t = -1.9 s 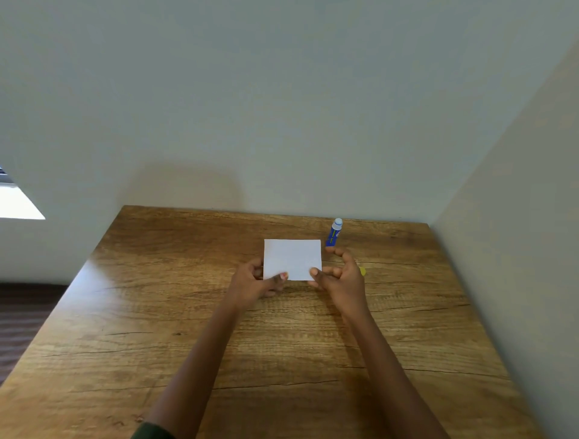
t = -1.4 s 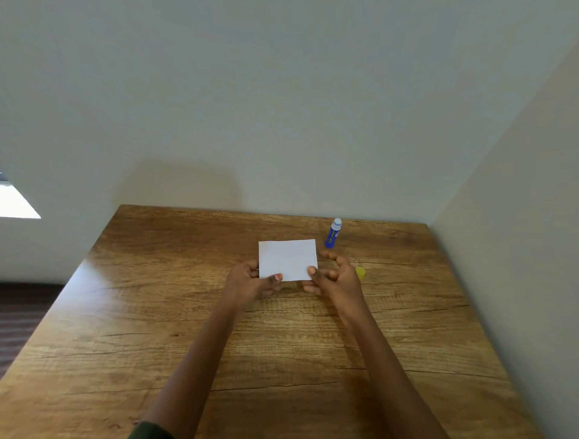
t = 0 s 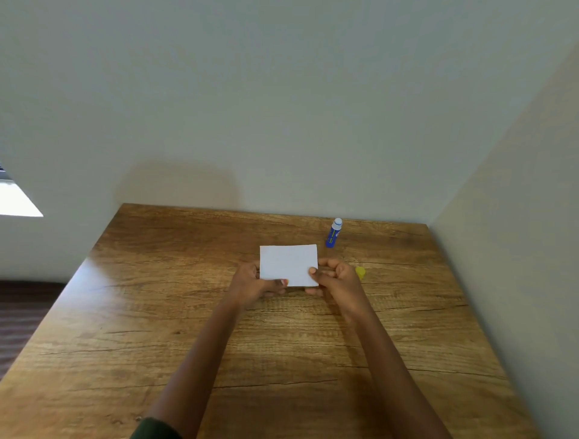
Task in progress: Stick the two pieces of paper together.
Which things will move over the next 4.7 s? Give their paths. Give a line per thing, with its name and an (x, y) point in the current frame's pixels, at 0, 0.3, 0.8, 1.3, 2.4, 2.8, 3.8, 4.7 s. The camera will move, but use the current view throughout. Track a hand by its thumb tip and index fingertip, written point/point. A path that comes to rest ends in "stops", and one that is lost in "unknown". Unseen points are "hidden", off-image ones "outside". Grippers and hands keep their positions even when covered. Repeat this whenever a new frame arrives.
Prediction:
white paper: (289, 265) (292, 270) (296, 270) (298, 275) (306, 279) (300, 279) (296, 274) (290, 277)
left hand: (288, 283)/(277, 265) (291, 287)/(280, 267) (292, 287)/(284, 267) (307, 249)/(300, 237) (288, 258)/(289, 258) (281, 259)/(281, 258) (296, 244)/(298, 239) (283, 242)/(285, 244)
right hand: (310, 270)/(309, 263) (313, 256)/(310, 255) (316, 251)/(316, 253) (311, 250)/(310, 251) (297, 256)/(300, 253) (317, 254)/(319, 258) (309, 249)/(312, 255) (311, 257)/(312, 262)

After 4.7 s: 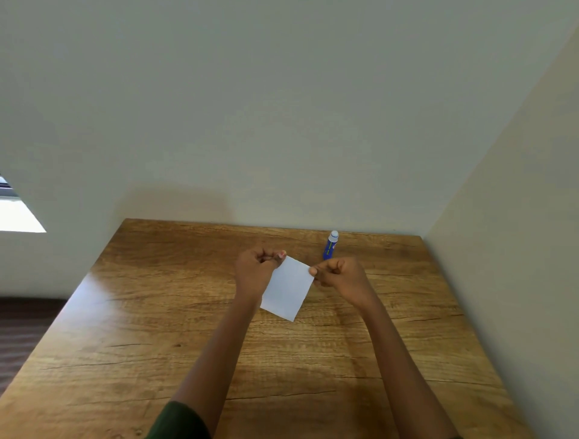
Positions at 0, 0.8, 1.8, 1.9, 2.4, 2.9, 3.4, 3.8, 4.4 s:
white paper: (289, 288) (302, 284) (290, 278) (289, 276) (292, 270) (301, 255) (293, 262) (301, 269) (289, 289)
left hand: (281, 254)/(283, 256) (283, 247)/(285, 246) (273, 244)/(274, 250) (271, 243)/(273, 249) (267, 237)/(282, 242) (306, 284)/(303, 270) (305, 286)/(299, 275) (272, 273)/(274, 274) (262, 288)/(260, 284)
right hand: (309, 269)/(309, 274) (309, 262)/(316, 274) (315, 293)/(319, 300) (315, 292)/(317, 292) (305, 288)/(308, 288) (304, 279)/(303, 285) (313, 271)/(307, 273) (321, 274)/(331, 263) (311, 284)/(317, 268)

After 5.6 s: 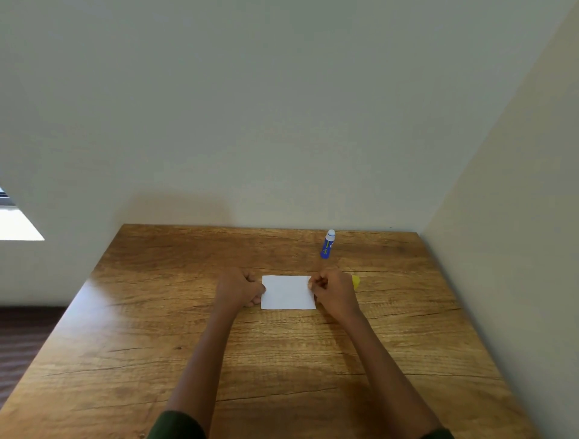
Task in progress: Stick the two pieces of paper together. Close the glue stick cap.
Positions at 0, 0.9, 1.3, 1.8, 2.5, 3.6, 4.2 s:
blue glue stick: (327, 244) (323, 241) (292, 264) (290, 259) (291, 248) (297, 248) (301, 248)
left hand: (261, 291)/(259, 291) (266, 269)/(266, 269) (295, 264)/(304, 258) (292, 258)/(302, 259) (290, 247)/(302, 247) (299, 244)/(309, 247) (304, 242)/(311, 244)
right hand: (312, 283)/(310, 281) (320, 247)/(324, 241) (298, 273)/(294, 275) (295, 275)/(301, 285) (294, 268)/(299, 275) (294, 265)/(302, 267) (298, 267)/(311, 270)

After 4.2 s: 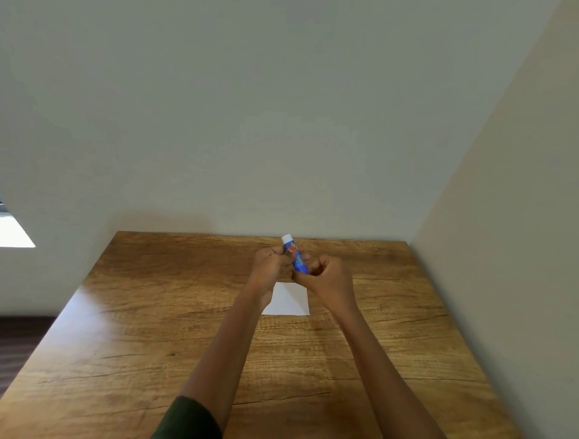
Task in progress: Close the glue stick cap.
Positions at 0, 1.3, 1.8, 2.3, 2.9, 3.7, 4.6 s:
blue glue stick: (295, 254) (296, 253) (300, 255) (298, 254) (300, 254) (298, 237) (308, 203)
left hand: (297, 249)/(304, 252) (298, 249)/(306, 252) (302, 249)/(309, 251) (300, 251)/(307, 253) (303, 247)/(309, 251) (303, 230)/(309, 233) (312, 196)/(318, 199)
right hand: (291, 273)/(304, 276) (291, 268)/(296, 273) (292, 271)/(299, 275) (295, 271)/(304, 274) (292, 275)/(306, 276) (301, 243)/(296, 255) (299, 222)/(311, 228)

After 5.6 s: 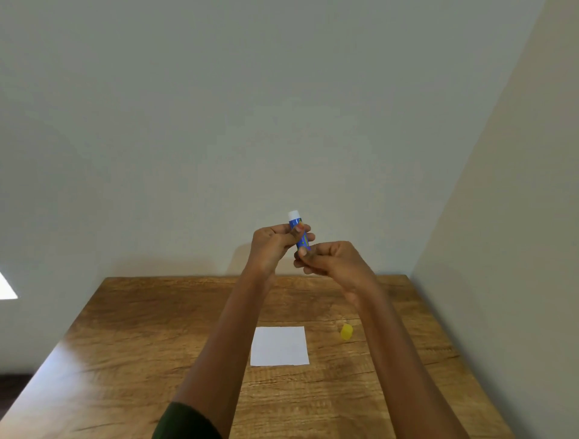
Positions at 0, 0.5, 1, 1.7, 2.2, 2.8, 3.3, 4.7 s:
blue glue stick: (299, 233) (296, 237) (298, 238) (301, 242) (299, 244) (303, 293) (304, 316) (349, 313)
yellow glue stick cap: (346, 332) (346, 332) (346, 332) (346, 332) (346, 332) (347, 328) (308, 291) (352, 301)
left hand: (303, 226)/(310, 228) (299, 229)/(306, 231) (301, 231)/(308, 233) (306, 234)/(311, 237) (301, 235)/(309, 239) (313, 288)/(310, 286) (318, 314)/(311, 310) (292, 312)/(275, 293)
right hand: (296, 248)/(293, 255) (295, 251)/(290, 261) (297, 252)/(288, 263) (292, 263)/(306, 266) (299, 260)/(302, 268) (342, 336)/(337, 319) (303, 283)/(305, 281) (340, 308)/(353, 306)

